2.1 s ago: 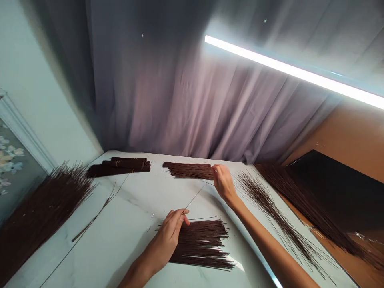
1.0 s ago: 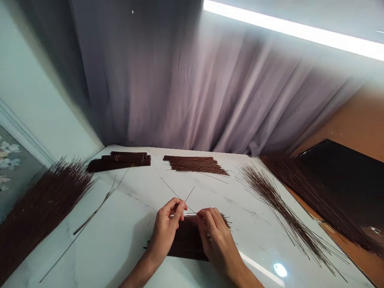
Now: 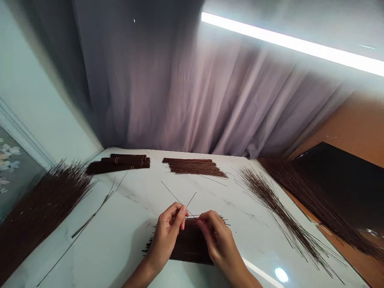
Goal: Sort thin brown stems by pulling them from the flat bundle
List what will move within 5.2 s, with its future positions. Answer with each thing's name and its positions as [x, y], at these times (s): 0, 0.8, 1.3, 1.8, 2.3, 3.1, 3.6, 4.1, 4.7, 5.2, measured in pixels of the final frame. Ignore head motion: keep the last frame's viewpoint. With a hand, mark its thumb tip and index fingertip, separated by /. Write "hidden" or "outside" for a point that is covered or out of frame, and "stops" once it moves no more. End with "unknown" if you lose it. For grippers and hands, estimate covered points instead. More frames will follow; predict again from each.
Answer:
thin brown stem: [187, 206] [203, 234] [203, 232] [196, 215] [196, 217] [194, 218] [193, 217] [195, 212] [187, 213] [290, 215]
thin brown stem: [179, 202] [192, 219] [192, 217] [184, 208] [186, 214] [185, 211] hidden hidden hidden hidden
left hand: [187, 206]/[189, 220] [203, 230]/[197, 249] [202, 230]/[196, 249] [192, 213]/[194, 231] [196, 217]/[193, 229] [196, 222]/[192, 231] [195, 220]/[193, 230] [193, 217]/[191, 229] [188, 210]/[190, 214] [189, 224]/[195, 230]
right hand: [203, 222]/[201, 227] [209, 213]/[207, 222] [206, 216]/[205, 224] [212, 229]/[207, 234] [220, 221]/[218, 227] [220, 204]/[207, 194] [208, 210]/[202, 212] [224, 209]/[213, 199] [187, 231]/[184, 240] [289, 211]/[290, 214]

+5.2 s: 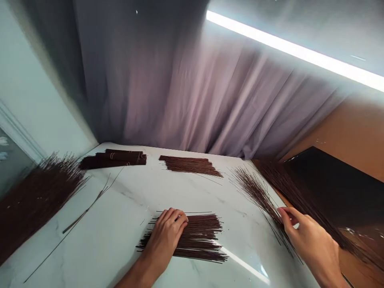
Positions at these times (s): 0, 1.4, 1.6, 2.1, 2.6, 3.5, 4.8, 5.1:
thin brown stem: hidden [184, 204] [183, 203] [178, 202] [181, 201] [184, 204] [194, 226] [190, 217]
thin brown stem: hidden [195, 202] [179, 202] [173, 199] [175, 200] [176, 202] [185, 219] [182, 210]
left hand: [184, 221]/[189, 227] [182, 206]/[185, 210] [183, 205]/[184, 212] [181, 200]/[178, 213] [184, 202]/[181, 211] [186, 206]/[182, 217] [196, 232]/[191, 244] [192, 219]/[187, 233]
right hand: [279, 210]/[280, 214] [217, 214]/[214, 213] [206, 220]/[202, 220] [203, 224]/[197, 224] [202, 225]/[197, 226] [203, 225]/[201, 233] [203, 234]/[209, 241] [206, 226]/[204, 234]

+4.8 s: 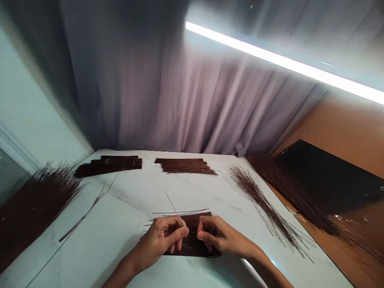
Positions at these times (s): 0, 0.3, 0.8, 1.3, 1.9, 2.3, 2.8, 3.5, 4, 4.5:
thin brown stem: [187, 223] [184, 215] [186, 216] [186, 214] [183, 222] [184, 222] [185, 220] [186, 211] [254, 186] hidden
thin brown stem: [179, 218] [175, 209] [175, 212] [176, 212] [175, 211] hidden hidden hidden hidden hidden
left hand: [189, 229]/[185, 241] [185, 217]/[181, 231] [181, 211]/[184, 229] [185, 215]/[182, 225] [187, 222]/[182, 232] [189, 224]/[187, 233] [186, 222]/[185, 231] [187, 217]/[186, 226] [180, 219]/[183, 222] [175, 219]/[180, 226]
right hand: [197, 231]/[203, 238] [198, 222]/[196, 230] [203, 216]/[206, 224] [215, 199]/[216, 205] [219, 197]/[215, 195] [193, 218]/[185, 210] [205, 210]/[194, 211] [186, 218]/[183, 221] [250, 184]/[250, 186] [261, 191]/[265, 189]

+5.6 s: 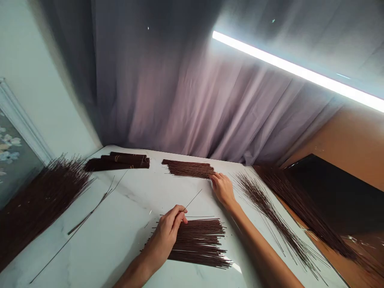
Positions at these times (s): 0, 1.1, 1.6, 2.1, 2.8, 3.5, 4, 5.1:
thin brown stem: [187, 206] [183, 204] [182, 206] [181, 206] [181, 207] [178, 202] [177, 201] [189, 212]
thin brown stem: hidden hidden hidden hidden [197, 174] [177, 199] [175, 201] [182, 207]
left hand: [183, 211]/[188, 218] [178, 208]/[185, 205] [183, 208]/[185, 211] [181, 208]/[184, 212] [182, 209]/[184, 216] [178, 201]/[180, 210] [178, 201]/[180, 209] [189, 211]/[188, 226]
right hand: [208, 181]/[209, 175] [222, 201]/[220, 201] [211, 188]/[208, 189] [210, 175]/[212, 171] [211, 174]/[212, 173] [201, 218]/[198, 220] [203, 218]/[199, 221] [208, 240]/[200, 246]

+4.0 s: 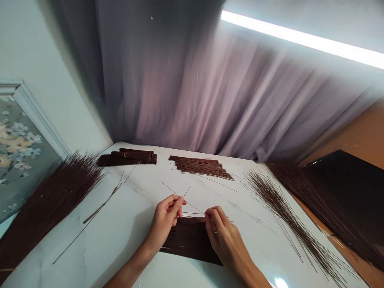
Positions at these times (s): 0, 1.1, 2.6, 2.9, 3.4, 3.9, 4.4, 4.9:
thin brown stem: [183, 198] [195, 209] [196, 213] [197, 211] [192, 213] [196, 219] stops
thin brown stem: [181, 198] [189, 204] [188, 206] [187, 206] [181, 207] [185, 211] hidden hidden
left hand: [184, 197]/[186, 205] [196, 208]/[195, 222] [196, 209]/[197, 226] [198, 211]/[197, 223] [194, 213]/[190, 222] [200, 219]/[195, 229] [204, 229]/[200, 235] [199, 220]/[195, 229]
right hand: [210, 216]/[206, 218] [215, 238]/[207, 244] [218, 222]/[212, 228] [218, 225]/[211, 228] [226, 209]/[220, 210] [232, 210]/[224, 203] [201, 219]/[190, 208] [215, 211]/[206, 214]

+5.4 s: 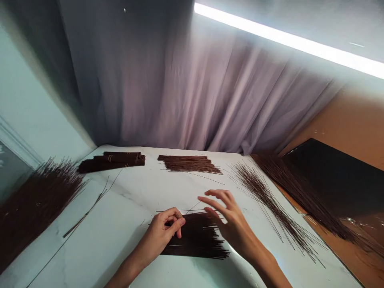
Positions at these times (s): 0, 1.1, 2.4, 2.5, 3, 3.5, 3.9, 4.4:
thin brown stem: [187, 213] [179, 219] [223, 215] [219, 215] [186, 222] stops
branched brown stem with thick wrapped end: [87, 213] [87, 213] [97, 202] [93, 207] [131, 212] [177, 218] [180, 218] [182, 218]
left hand: [187, 216]/[184, 227] [175, 201]/[177, 215] [106, 200]/[103, 202] [93, 208]/[92, 215] [135, 206]/[138, 209] [180, 222]/[183, 222] [182, 223]/[186, 217] [183, 222]/[185, 216]
right hand: [211, 206]/[201, 203] [185, 236]/[184, 254] [231, 229]/[225, 220] [228, 231]/[221, 222] [194, 242]/[190, 232] [190, 238]/[185, 227] [191, 236]/[186, 226] [192, 235]/[187, 225]

